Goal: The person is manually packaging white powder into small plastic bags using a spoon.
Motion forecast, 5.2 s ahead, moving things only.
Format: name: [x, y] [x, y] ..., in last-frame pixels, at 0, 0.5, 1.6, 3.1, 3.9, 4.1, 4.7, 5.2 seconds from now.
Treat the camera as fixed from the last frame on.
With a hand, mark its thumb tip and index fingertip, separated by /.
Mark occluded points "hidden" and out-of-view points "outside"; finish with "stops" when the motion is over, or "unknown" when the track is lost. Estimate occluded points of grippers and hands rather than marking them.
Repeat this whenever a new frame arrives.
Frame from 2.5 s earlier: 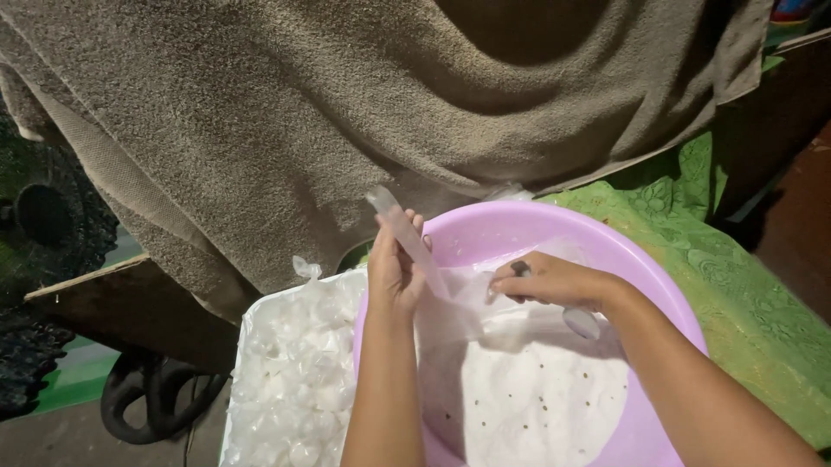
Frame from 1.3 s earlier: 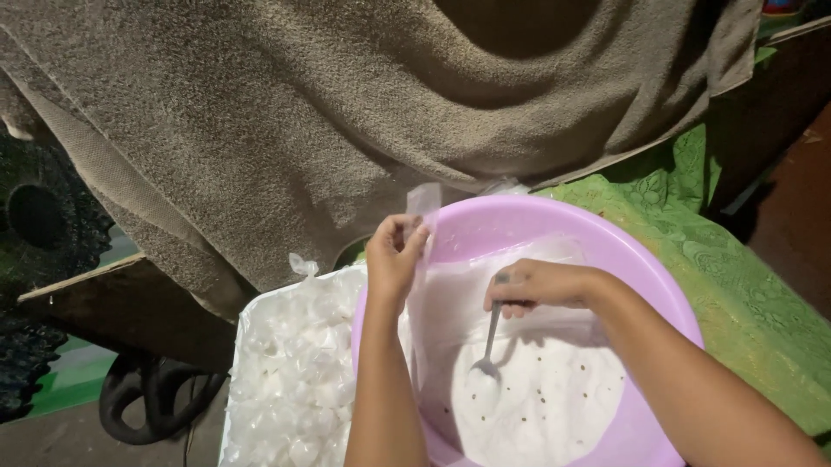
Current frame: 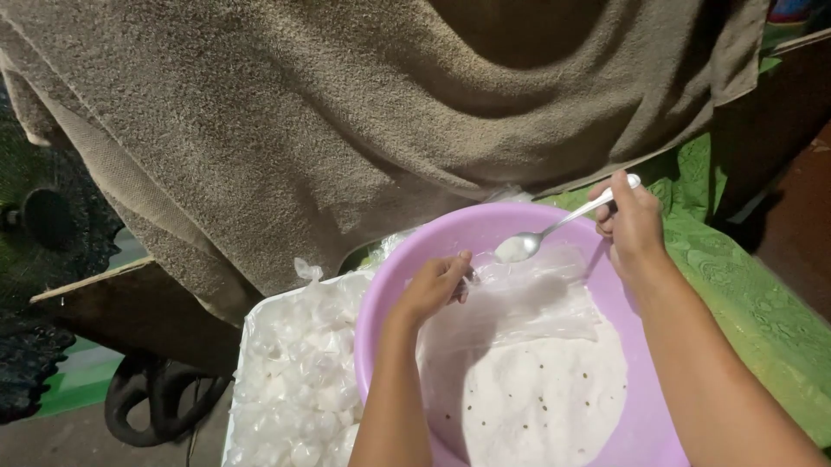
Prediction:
metal spoon: [561, 223] [526, 237] [590, 279] [532, 238] [563, 218] [570, 217] [604, 299] [570, 275]
small clear plastic bag: [465, 279] [465, 282] [507, 240] [505, 247] hidden hidden hidden hidden
small clear plastic bag: hidden hidden hidden hidden hidden hidden [510, 278] [480, 260]
left hand: [467, 251]/[476, 283] [476, 252]/[477, 275] [493, 270]/[479, 253] [514, 251]/[508, 248] [315, 343]/[304, 364] [345, 286]/[320, 272] [502, 265]/[506, 268] [464, 238]/[467, 237]
right hand: [622, 174]/[592, 194] [565, 194]/[543, 216] [553, 195]/[556, 194] [517, 243]/[526, 244] [546, 210]/[536, 217] [548, 205]/[544, 214] [570, 197]/[553, 207] [590, 182]/[553, 195]

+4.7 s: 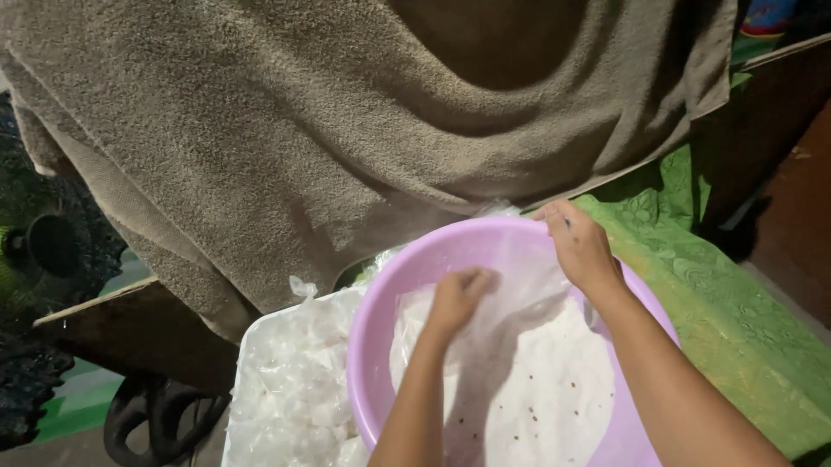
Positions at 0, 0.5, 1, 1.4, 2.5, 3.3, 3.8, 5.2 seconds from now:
metal spoon: [588, 306] [555, 284] [556, 257] [490, 302] [554, 239] [560, 217] [518, 251] [528, 253]
small clear plastic bag: [500, 288] [471, 271] [469, 283] [421, 272] [453, 292] [464, 293] [485, 275] [477, 260]
left hand: [492, 276]/[496, 278] [454, 251]/[458, 249] [458, 242]/[460, 246] [393, 232]/[395, 232] [459, 262]/[463, 282] [464, 247]/[476, 268] [495, 253]/[509, 267] [470, 265]/[467, 250]
right hand: [552, 209]/[537, 218] [570, 194]/[537, 207] [569, 210]/[559, 235] [524, 243]/[516, 256] [616, 185]/[590, 209] [644, 182]/[605, 200] [491, 251]/[494, 246] [493, 266]/[498, 249]

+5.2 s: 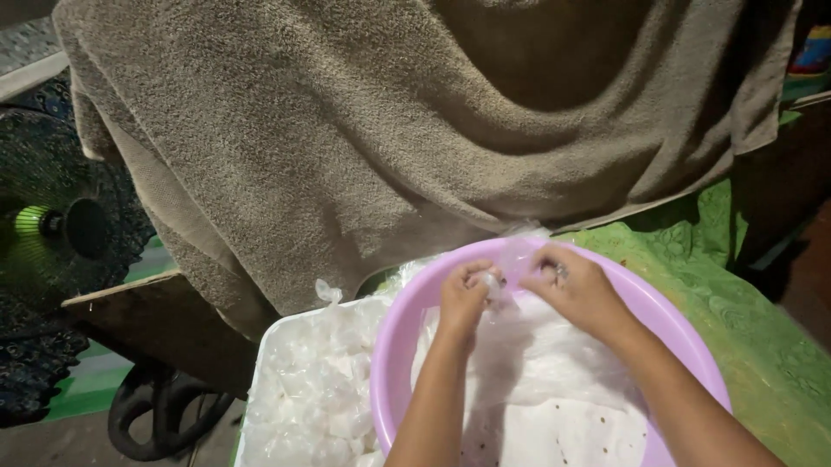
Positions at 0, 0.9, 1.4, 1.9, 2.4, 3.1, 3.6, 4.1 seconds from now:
metal spoon: [558, 272] [573, 257] [613, 303] [610, 303] [575, 322] [521, 342] [529, 396] [592, 246]
small clear plastic bag: [504, 275] [412, 273] hidden hidden hidden hidden hidden hidden
small clear plastic bag: hidden hidden hidden hidden [504, 295] [441, 293] [439, 293] [509, 301]
left hand: [496, 279]/[493, 265] [422, 264]/[424, 263] [339, 335]/[330, 331] [544, 349]/[538, 350] [491, 267]/[496, 271] [422, 260]/[425, 254] [435, 250]/[449, 258] [509, 287]/[502, 279]
right hand: [522, 282]/[528, 266] [551, 259]/[549, 254] [589, 228]/[584, 232] [586, 227]/[587, 223] [578, 226]/[552, 240] [522, 315]/[531, 327] [507, 351]/[525, 367] [646, 212]/[619, 231]

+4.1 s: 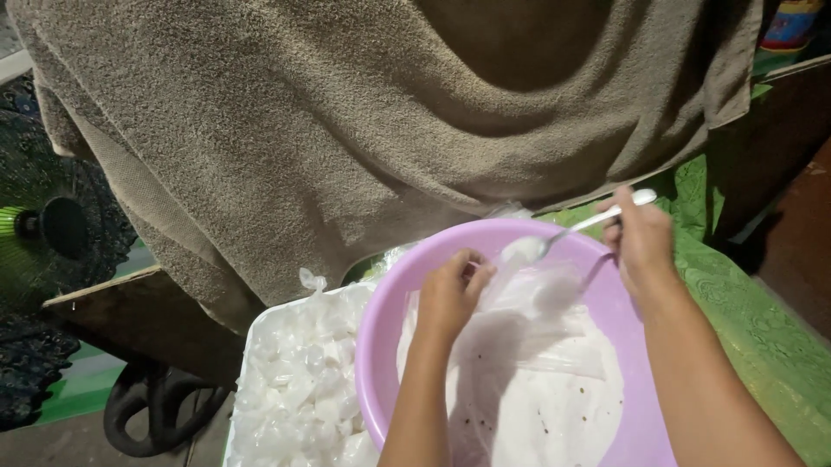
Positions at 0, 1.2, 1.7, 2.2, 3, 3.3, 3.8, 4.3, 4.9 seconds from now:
metal spoon: [574, 228] [580, 231] [567, 233] [575, 267] [583, 286] [589, 328] [535, 252] [515, 254] [522, 268]
small clear plastic bag: [493, 285] [480, 286] [497, 288] [474, 270] [521, 236] [469, 261] [500, 283] [475, 273] [489, 258]
left hand: [493, 272]/[486, 264] [472, 260]/[460, 285] [492, 256]/[502, 266] [453, 236]/[469, 240] [487, 291]/[475, 270] [452, 259]/[451, 248] [487, 288]/[494, 275] [461, 280]/[469, 258] [490, 267]/[480, 248]
right hand: [625, 192]/[600, 212] [626, 183]/[608, 207] [614, 198]/[588, 217] [589, 204]/[567, 225] [561, 221]/[575, 184] [508, 302]/[506, 304] [506, 270]/[498, 256] [486, 278]/[494, 252] [498, 264]/[506, 268]

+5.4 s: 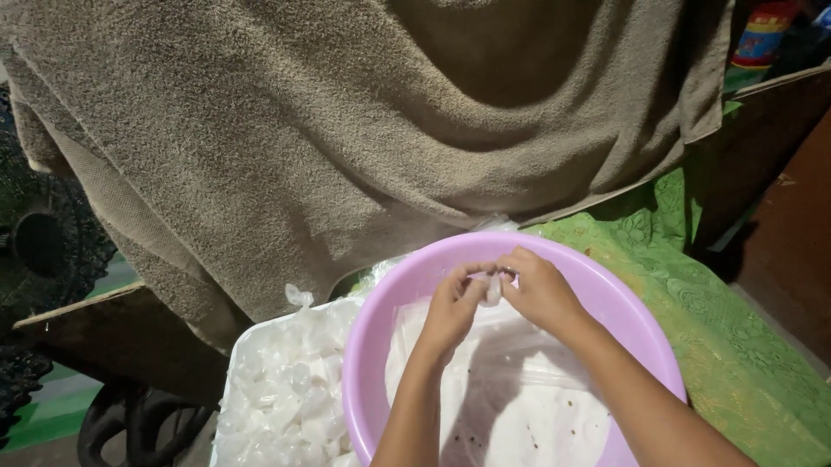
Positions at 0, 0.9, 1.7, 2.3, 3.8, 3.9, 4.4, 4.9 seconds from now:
metal spoon: [512, 278] [576, 287] [585, 292] [565, 302] [547, 250] [550, 248] [530, 257] [527, 260]
small clear plastic bag: hidden hidden hidden [443, 291] [447, 311] [447, 311] [450, 325] [453, 333]
left hand: [486, 278]/[494, 262] [292, 381]/[283, 384] [536, 367]/[539, 364] [415, 240]/[423, 245] [460, 282]/[459, 304] [460, 284]/[459, 305] [473, 289]/[474, 312] [490, 301]/[485, 315]
right hand: [502, 281]/[495, 277] [549, 223]/[535, 228] [581, 217]/[561, 221] [558, 216]/[532, 238] [598, 207]/[571, 228] [604, 205]/[575, 227] [569, 212]/[549, 234] [569, 211]/[547, 233]

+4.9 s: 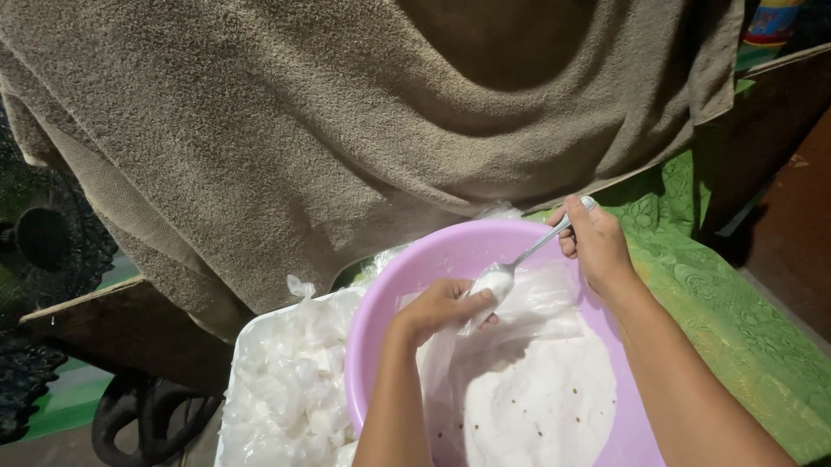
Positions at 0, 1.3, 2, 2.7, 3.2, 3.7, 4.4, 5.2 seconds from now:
metal spoon: [532, 249] [559, 230] [575, 218] [577, 218] [578, 217] [579, 220] [578, 224] [554, 236]
small clear plastic bag: [457, 324] [466, 289] [469, 283] [465, 280] [461, 285] [467, 304] stops
left hand: [495, 292]/[490, 306] [491, 265]/[480, 245] [478, 255]/[491, 260] [463, 247]/[476, 251] [457, 248]/[473, 277] [477, 258]/[477, 303] [476, 258]/[479, 289] [479, 258]/[464, 292]
right hand: [575, 198]/[553, 222] [621, 184]/[592, 206] [641, 181]/[613, 204] [643, 180]/[615, 203] [645, 179]/[617, 200] [645, 177]/[619, 203] [646, 174]/[617, 201] [596, 195]/[585, 211]

